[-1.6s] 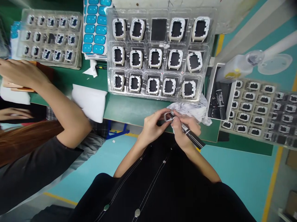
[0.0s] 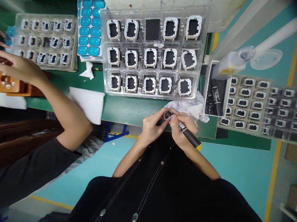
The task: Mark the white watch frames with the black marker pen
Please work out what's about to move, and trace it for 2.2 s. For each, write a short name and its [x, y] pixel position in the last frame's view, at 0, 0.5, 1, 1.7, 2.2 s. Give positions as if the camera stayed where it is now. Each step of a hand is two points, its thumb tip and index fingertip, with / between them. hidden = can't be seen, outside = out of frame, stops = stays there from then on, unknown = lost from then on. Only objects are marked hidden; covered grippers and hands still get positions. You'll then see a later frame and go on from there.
black marker pen: [186, 131] [188, 130] [189, 130] [194, 130] [195, 131]
left hand: [169, 118]/[170, 110] [172, 122]/[168, 109] [173, 124]/[167, 109] [174, 124]/[168, 109] [173, 121]/[169, 110]
right hand: [172, 116]/[172, 119] [174, 115]/[174, 120] [175, 117]/[175, 120] [180, 116]/[183, 120] [182, 117]/[185, 121]

